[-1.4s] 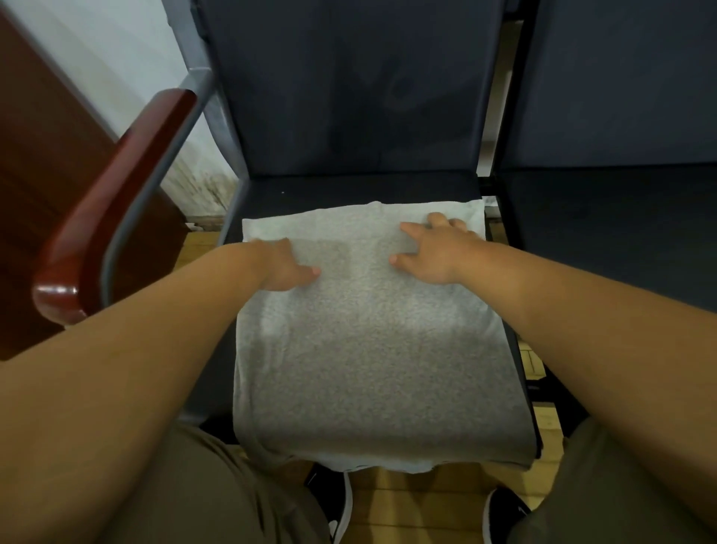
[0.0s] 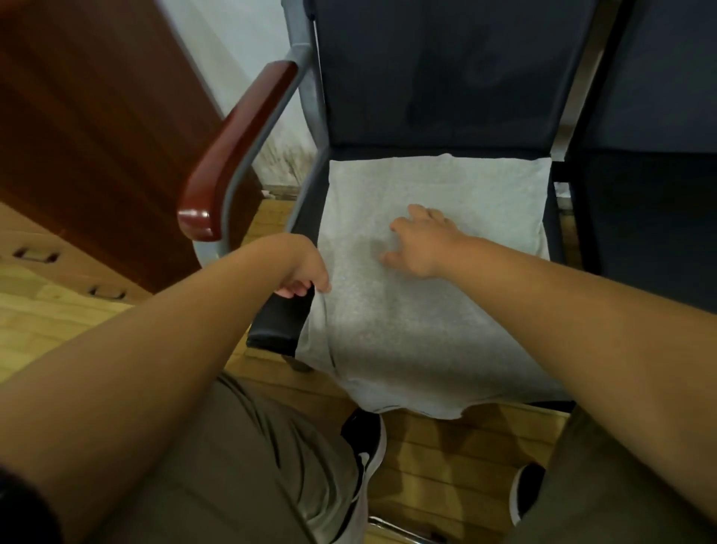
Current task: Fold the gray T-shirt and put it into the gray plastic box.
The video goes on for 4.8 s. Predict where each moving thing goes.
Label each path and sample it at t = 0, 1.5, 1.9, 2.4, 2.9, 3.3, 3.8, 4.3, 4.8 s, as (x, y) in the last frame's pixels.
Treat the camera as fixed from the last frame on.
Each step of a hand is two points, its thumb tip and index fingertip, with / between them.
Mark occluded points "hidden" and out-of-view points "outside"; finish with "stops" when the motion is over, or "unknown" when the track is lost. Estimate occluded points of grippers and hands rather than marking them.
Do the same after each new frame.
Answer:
gray sleeveless T-shirt: (426, 294) (422, 296) (425, 300) (423, 294) (421, 302) (425, 317) (432, 247) (438, 234) (438, 234)
left hand: (325, 290)/(314, 284) (307, 321)/(297, 324) (379, 408)/(373, 412) (355, 401)/(348, 404) (356, 428)/(347, 413) (357, 417)/(339, 409) (373, 235)/(350, 231) (390, 257)/(370, 251) (399, 182)/(397, 194)
right hand: (380, 255)/(396, 226) (421, 279)/(436, 269) (458, 413)/(455, 428) (461, 415)/(465, 412) (453, 450)/(466, 445) (466, 426)/(474, 416) (499, 235)/(503, 231) (467, 250)/(474, 250) (481, 190)/(477, 195)

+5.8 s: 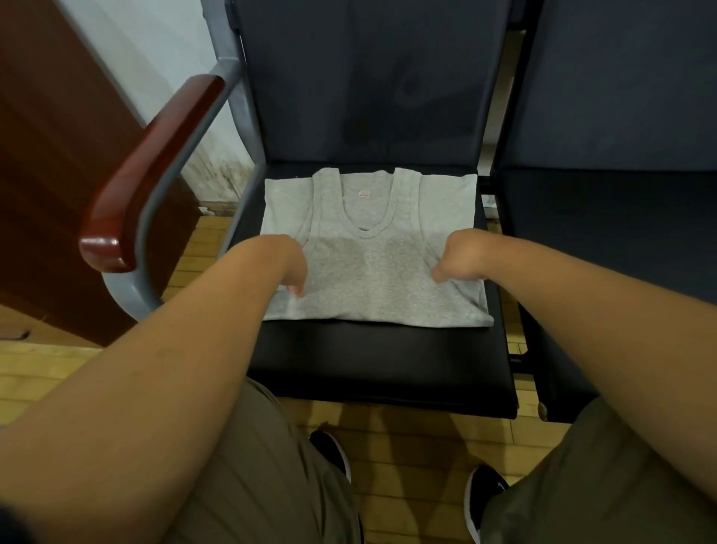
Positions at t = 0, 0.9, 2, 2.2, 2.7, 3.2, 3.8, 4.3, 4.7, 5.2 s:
gray sleeveless T-shirt: (372, 252) (362, 251) (335, 277) (335, 270) (386, 266) (408, 250) (396, 243) (389, 220) (362, 247) (352, 248)
left hand: (302, 291)/(286, 259) (256, 309)/(247, 295) (257, 296)/(248, 294) (257, 297)/(253, 293) (340, 280)/(321, 280) (395, 286)/(383, 291) (486, 330)/(488, 325) (450, 290)/(454, 280) (337, 295)/(345, 286) (345, 329)/(350, 314)
right hand: (434, 277)/(453, 270) (397, 305)/(416, 298) (262, 198)/(256, 180) (268, 183)/(270, 184) (350, 161)/(353, 180) (415, 170)/(413, 183) (467, 198)/(464, 184) (442, 161)/(438, 147) (368, 171)/(358, 142) (376, 211)/(358, 213)

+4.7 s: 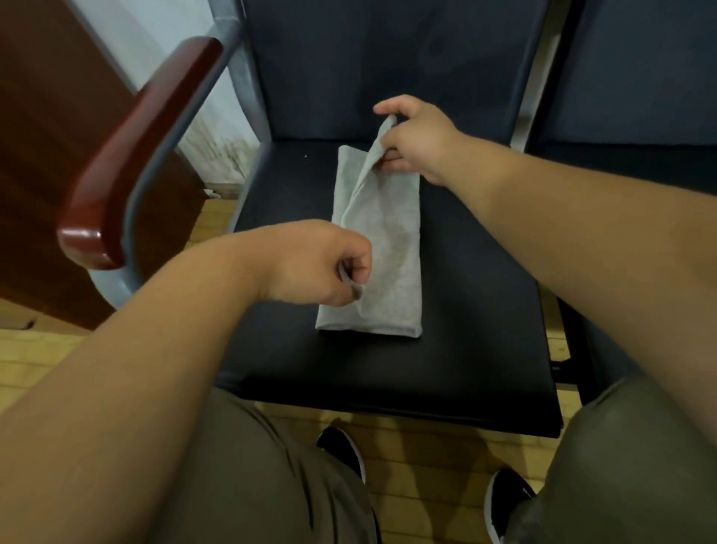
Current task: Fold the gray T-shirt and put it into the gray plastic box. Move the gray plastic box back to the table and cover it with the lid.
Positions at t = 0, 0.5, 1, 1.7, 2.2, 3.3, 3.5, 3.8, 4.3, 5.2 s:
gray sleeveless T-shirt: (381, 238) (369, 240) (375, 237) (381, 210) (383, 288) (291, 260) (124, 320) outside outside outside
gray plastic box: (6, 445) (6, 445) (6, 445) (6, 445) (6, 445) (6, 445) (6, 445) (6, 445) (6, 445) outside
left hand: (354, 298)/(362, 287) (362, 335)/(367, 316) (360, 337)/(364, 317) (365, 291)/(359, 259) (350, 263)/(359, 260) (244, 258)/(229, 220) (22, 332)/outside outside outside outside
right hand: (388, 148)/(376, 114) (397, 196)/(377, 198) (418, 304)/(398, 306) (409, 252)/(411, 254) (418, 283)/(419, 280) (318, 221)/(312, 203) (116, 265)/(82, 214) outside outside (81, 453)/(77, 457)

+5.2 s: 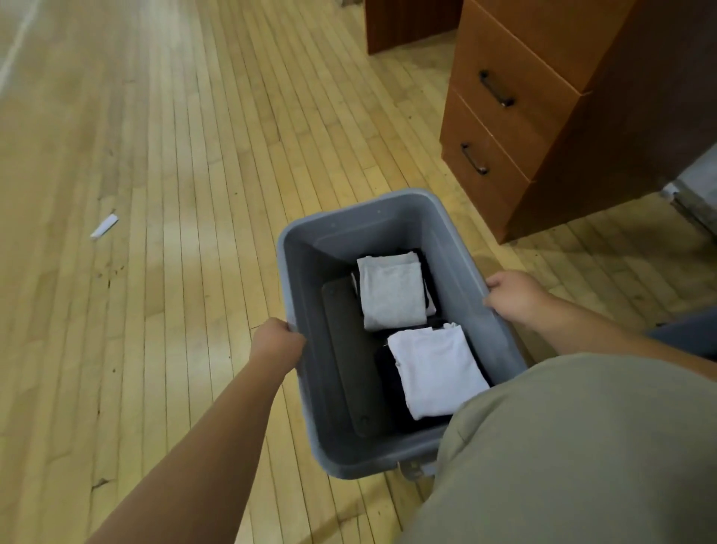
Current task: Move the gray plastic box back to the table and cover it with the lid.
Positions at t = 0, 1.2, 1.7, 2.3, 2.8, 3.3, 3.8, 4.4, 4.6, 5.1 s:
gray plastic box: (392, 337) (448, 44) hidden hidden outside outside outside outside outside outside
left hand: (294, 342)/(292, 340) (225, 51)/(212, 65) unknown
right hand: (491, 308)/(483, 305) outside unknown

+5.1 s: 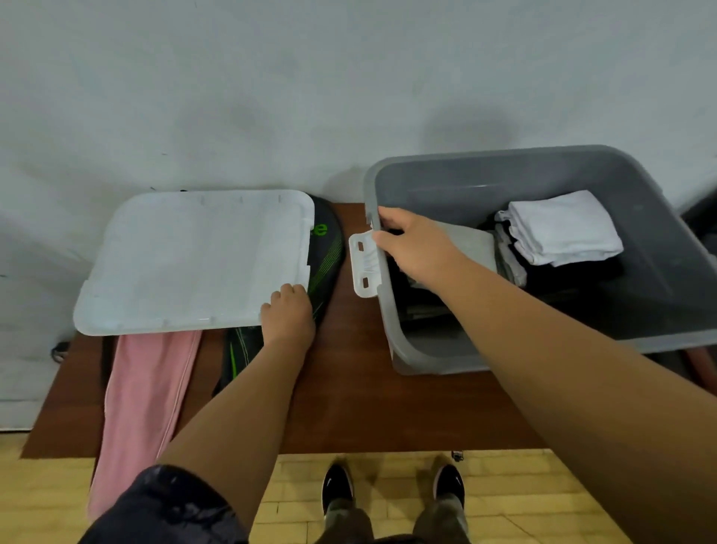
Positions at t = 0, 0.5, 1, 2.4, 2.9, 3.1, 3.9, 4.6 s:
gray plastic box: (538, 264) (537, 272) (551, 370) stops
white plastic lid: (199, 260) (217, 142) outside (502, 255) (484, 252) (488, 254) (494, 257) (482, 257)
left hand: (297, 314)/(297, 303) (159, 127)/(172, 95) unknown
right hand: (376, 231)/(369, 209) (388, 224)/(385, 226) (420, 89)/(420, 128) (659, 209)/(671, 198) (596, 216)/(609, 186) (596, 219)/(610, 187) (673, 207)/(700, 204) (697, 212)/(696, 239)

